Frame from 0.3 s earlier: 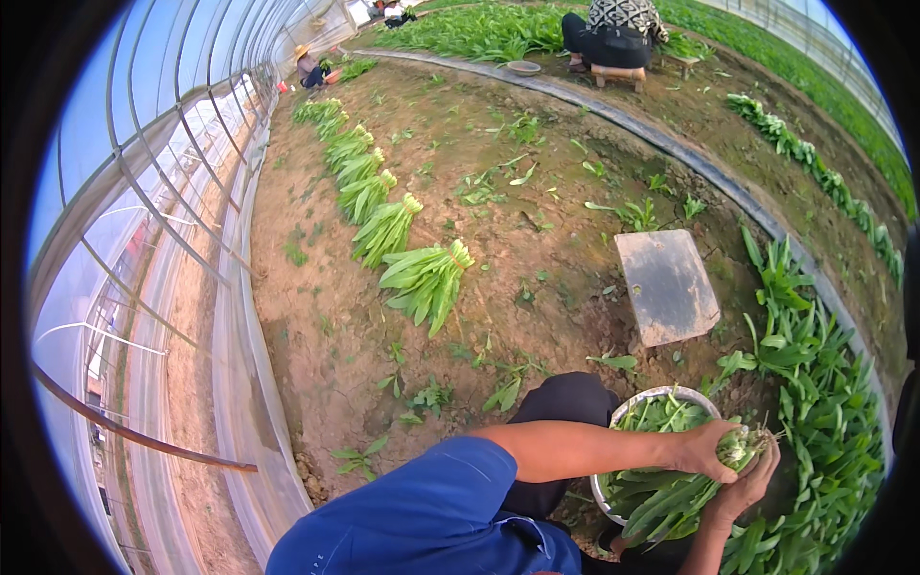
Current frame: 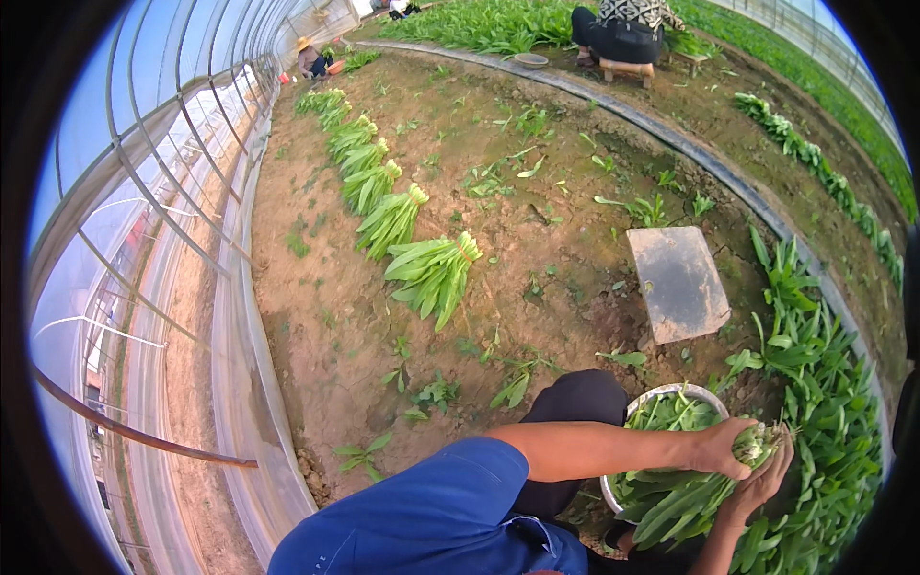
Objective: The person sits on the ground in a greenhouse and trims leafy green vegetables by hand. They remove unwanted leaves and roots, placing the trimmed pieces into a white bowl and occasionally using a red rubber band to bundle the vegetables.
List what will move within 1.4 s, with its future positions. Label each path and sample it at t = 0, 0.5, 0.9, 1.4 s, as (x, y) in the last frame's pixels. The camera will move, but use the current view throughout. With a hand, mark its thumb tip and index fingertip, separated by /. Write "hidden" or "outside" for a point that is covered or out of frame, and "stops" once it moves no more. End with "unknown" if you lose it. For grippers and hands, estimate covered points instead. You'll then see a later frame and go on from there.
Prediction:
bunch of leafy greens: (707, 486) (721, 419) (689, 336) (698, 358)
white bowl of leaves: (670, 450) (670, 450) (675, 458) (735, 445)
left hand: (743, 476)/(761, 444) (750, 404)/(752, 376) (704, 285)/(699, 258) (723, 314)/(724, 281)
right hand: (772, 453)/(778, 432) (734, 472)/(722, 467) (610, 490)/(597, 488) (678, 512)/(661, 506)

